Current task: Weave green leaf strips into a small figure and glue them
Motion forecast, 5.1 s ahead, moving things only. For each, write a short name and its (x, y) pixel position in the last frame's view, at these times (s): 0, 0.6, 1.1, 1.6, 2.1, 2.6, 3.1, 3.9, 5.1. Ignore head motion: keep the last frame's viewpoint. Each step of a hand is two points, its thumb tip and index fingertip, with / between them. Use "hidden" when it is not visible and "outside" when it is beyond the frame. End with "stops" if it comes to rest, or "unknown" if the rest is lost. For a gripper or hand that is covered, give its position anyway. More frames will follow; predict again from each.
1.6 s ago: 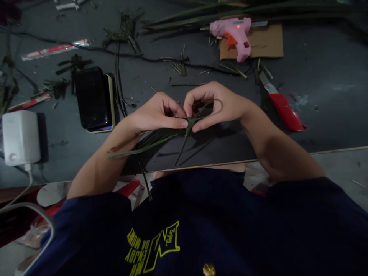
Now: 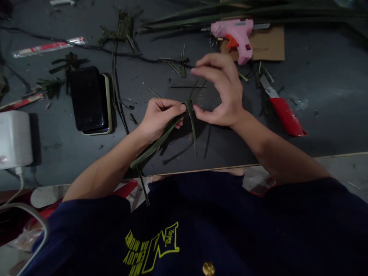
woven green leaf figure with trailing strips: (189, 108) (191, 114) (189, 115) (191, 132) (191, 131) (185, 118) (187, 114) (190, 127) (185, 106)
left hand: (193, 107)/(183, 116) (200, 116)/(185, 123) (200, 114)/(183, 124) (197, 136)/(186, 136) (189, 132)/(190, 133) (183, 120)/(182, 124) (185, 116)/(181, 123) (188, 130)/(187, 133) (186, 107)/(182, 116)
right hand: (193, 107)/(188, 76) (191, 114)/(183, 109) (193, 113)/(190, 106) (193, 130)/(189, 129) (194, 129)/(193, 126) (189, 112)/(187, 114) (193, 110)/(179, 80) (193, 124)/(189, 121) (186, 109)/(187, 108)

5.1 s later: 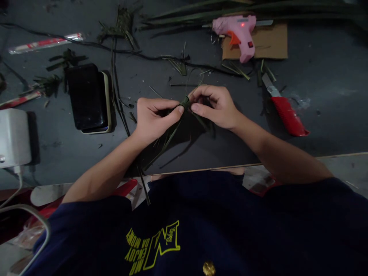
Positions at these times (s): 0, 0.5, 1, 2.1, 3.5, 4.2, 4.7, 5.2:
woven green leaf figure with trailing strips: (186, 105) (187, 107) (186, 106) (188, 107) (189, 105) (196, 103) (187, 102) (187, 104)
left hand: (188, 106)/(184, 116) (189, 107)/(186, 115) (189, 109)/(179, 122) (192, 109)/(187, 116) (193, 109)/(182, 120) (191, 112)/(194, 107) (189, 101)/(183, 100) (176, 96)/(180, 102)
right hand: (188, 108)/(188, 107) (185, 107)/(191, 108) (185, 113)/(191, 109) (188, 112)/(185, 105) (186, 101)/(189, 103) (197, 103)/(205, 103) (190, 100)/(193, 103) (190, 110)/(195, 107)

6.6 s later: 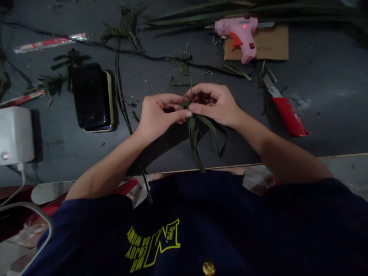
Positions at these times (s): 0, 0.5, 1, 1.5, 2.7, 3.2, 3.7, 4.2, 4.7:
woven green leaf figure with trailing strips: (190, 108) (192, 103) (198, 99) (192, 105) (189, 108) (185, 107) (185, 113) (184, 110) (189, 97)
left hand: (198, 113)/(187, 105) (190, 105)/(187, 110) (196, 103)/(187, 111) (192, 100)/(189, 97) (194, 103)/(188, 108) (182, 99)/(180, 104) (186, 104)/(184, 109) (177, 93)/(180, 105) (189, 118)/(191, 91)
right hand: (187, 111)/(184, 100) (188, 103)/(191, 102) (189, 97)/(198, 99) (189, 105)/(195, 104) (184, 115)/(190, 112) (189, 107)/(186, 97) (191, 119)/(189, 115) (191, 114)/(188, 113) (196, 98)/(194, 100)

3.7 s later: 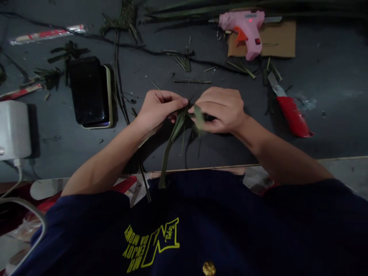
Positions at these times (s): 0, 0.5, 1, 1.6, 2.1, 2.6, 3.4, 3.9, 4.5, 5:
woven green leaf figure with trailing strips: (186, 110) (185, 108) (191, 94) (190, 101) (187, 106) (189, 107) (187, 94) stops
left hand: (187, 102)/(185, 106) (178, 90)/(181, 102) (190, 116)/(192, 88) (192, 109)/(192, 100) (188, 108)/(189, 105) (190, 108)/(193, 102) (190, 99)/(187, 86) (190, 94)/(185, 86) (192, 99)/(192, 88) (192, 97)/(190, 88)
right hand: (192, 117)/(190, 113) (193, 112)/(190, 111) (198, 95)/(196, 97) (190, 102)/(191, 105) (191, 107)/(187, 107) (195, 110)/(189, 106) (182, 104)/(189, 103) (189, 98)/(189, 94) (186, 94)/(189, 96) (181, 94)/(189, 96)

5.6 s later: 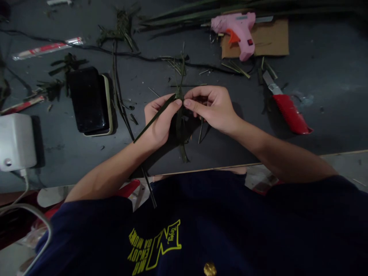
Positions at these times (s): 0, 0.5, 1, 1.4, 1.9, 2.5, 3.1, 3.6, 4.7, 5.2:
woven green leaf figure with trailing strips: (179, 97) (165, 87) (169, 79) (181, 75) (174, 82) (185, 88) (175, 83) (172, 82) (179, 79) (181, 83)
left hand: (181, 97)/(183, 101) (166, 87)/(167, 90) (167, 73)/(168, 81) (180, 71)/(181, 73) (171, 78)/(167, 88) (188, 87)/(179, 97) (175, 82)/(174, 90) (174, 81)/(171, 86) (184, 83)/(167, 58) (183, 93)/(169, 55)
right hand: (175, 102)/(182, 102) (189, 97)/(185, 89) (208, 67)/(206, 67) (196, 59)/(189, 49) (183, 78)/(177, 76) (184, 69)/(184, 69) (183, 82)/(169, 80) (179, 79)/(174, 78) (182, 78)/(174, 76) (185, 83)/(176, 77)

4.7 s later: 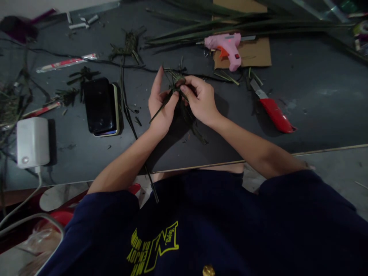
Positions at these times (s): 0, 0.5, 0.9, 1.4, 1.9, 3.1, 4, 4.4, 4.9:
woven green leaf figure with trailing strips: (178, 87) (180, 90) (179, 89) (180, 89) (182, 88) (182, 92) (171, 84) (165, 83) (172, 85)
left hand: (182, 90)/(167, 70) (181, 98)/(169, 67) (182, 96)/(176, 74) (184, 95)/(175, 75) (187, 95)/(182, 78) (187, 99)/(181, 84) (169, 85)/(162, 71) (164, 79)/(154, 66) (173, 85)/(168, 71)
right hand: (180, 86)/(174, 84) (183, 90)/(175, 85) (177, 87)/(180, 75) (177, 82)/(180, 76) (182, 84)/(180, 74) (182, 88)/(178, 85) (177, 95)/(173, 85) (181, 98)/(175, 88) (175, 96)/(177, 92)

